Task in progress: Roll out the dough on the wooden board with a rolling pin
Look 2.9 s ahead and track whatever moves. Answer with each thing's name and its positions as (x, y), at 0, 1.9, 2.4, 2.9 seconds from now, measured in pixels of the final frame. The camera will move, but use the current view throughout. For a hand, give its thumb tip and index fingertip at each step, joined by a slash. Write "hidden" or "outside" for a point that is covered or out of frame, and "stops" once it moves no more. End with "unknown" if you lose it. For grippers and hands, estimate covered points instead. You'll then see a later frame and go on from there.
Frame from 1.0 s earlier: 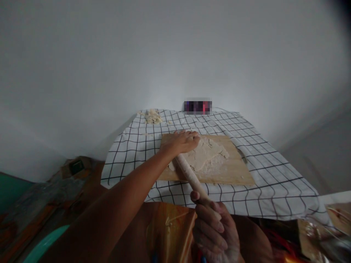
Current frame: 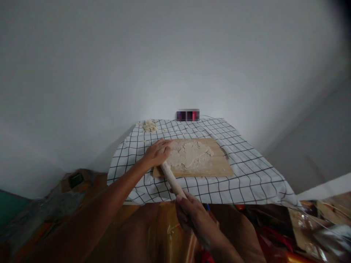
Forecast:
wooden rolling pin: (170, 177) (181, 171) (190, 165) (190, 168)
right hand: (175, 195)/(171, 200) (171, 187)/(175, 190) (199, 181)/(187, 185) (189, 184)/(185, 185)

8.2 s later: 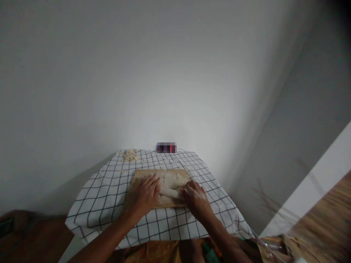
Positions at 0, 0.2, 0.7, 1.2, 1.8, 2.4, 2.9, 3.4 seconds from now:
wooden rolling pin: (169, 192) (171, 189) (171, 177) (169, 173) (167, 174) (168, 177) (167, 183) (165, 197)
left hand: (155, 187)/(161, 182) (160, 180)/(164, 178) (163, 168)/(163, 170) (163, 162)/(162, 165) (160, 162)/(159, 165) (159, 172)/(159, 172) (159, 178)/(160, 179) (158, 194)/(158, 187)
right hand: (182, 193)/(180, 194) (184, 183)/(181, 177) (176, 165)/(175, 168) (173, 162)/(172, 165) (173, 163)/(172, 165) (177, 173)/(174, 172) (177, 181)/(174, 179) (174, 190)/(171, 186)

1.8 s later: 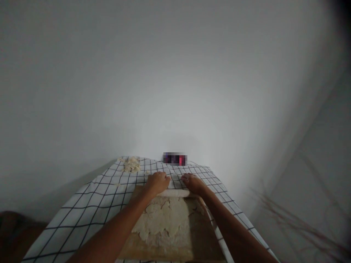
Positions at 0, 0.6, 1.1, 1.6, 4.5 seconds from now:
wooden rolling pin: (175, 193) (177, 199) (176, 208) (171, 232) (168, 195)
left hand: (168, 177)/(166, 180) (165, 190)/(165, 190) (165, 201)/(166, 202) (162, 227)/(163, 215) (158, 189)/(158, 190)
right hand: (183, 178)/(181, 181) (189, 194)/(184, 192) (189, 207)/(184, 202) (184, 221)/(180, 213) (180, 190)/(179, 193)

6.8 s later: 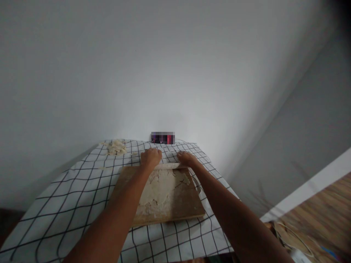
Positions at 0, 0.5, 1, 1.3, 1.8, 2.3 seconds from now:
wooden rolling pin: (167, 166) (169, 169) (170, 174) (169, 177) (171, 184) (170, 195)
left hand: (158, 150)/(156, 154) (159, 157)/(156, 160) (159, 170)/(160, 167) (161, 175)/(162, 171) (168, 186)/(161, 181) (164, 204)/(162, 195)

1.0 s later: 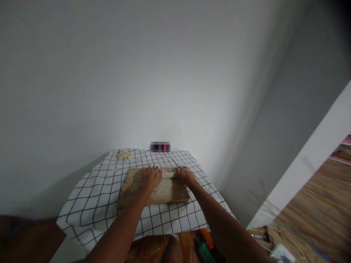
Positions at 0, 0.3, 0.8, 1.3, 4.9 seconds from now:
wooden rolling pin: (167, 175) (166, 177) (168, 182) (167, 189) (161, 188)
left hand: (159, 171)/(159, 169) (160, 175)/(161, 172) (165, 182)/(160, 179) (162, 193)/(161, 188) (155, 188)/(154, 182)
right hand: (177, 173)/(177, 172) (179, 175)/(178, 176) (177, 181)/(177, 179) (179, 186)/(177, 186) (169, 184)/(168, 184)

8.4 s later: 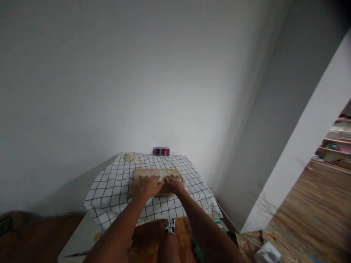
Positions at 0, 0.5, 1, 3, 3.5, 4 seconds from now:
wooden rolling pin: (160, 183) (162, 189) (162, 180) (163, 177) (164, 184) (159, 188)
left hand: (163, 182)/(161, 178) (160, 188)/(160, 183) unknown
right hand: (165, 180)/(165, 180) (165, 184)/(164, 180) (167, 172)/(166, 170) (170, 175)/(168, 175) (171, 183)/(169, 180) (168, 186)/(165, 184)

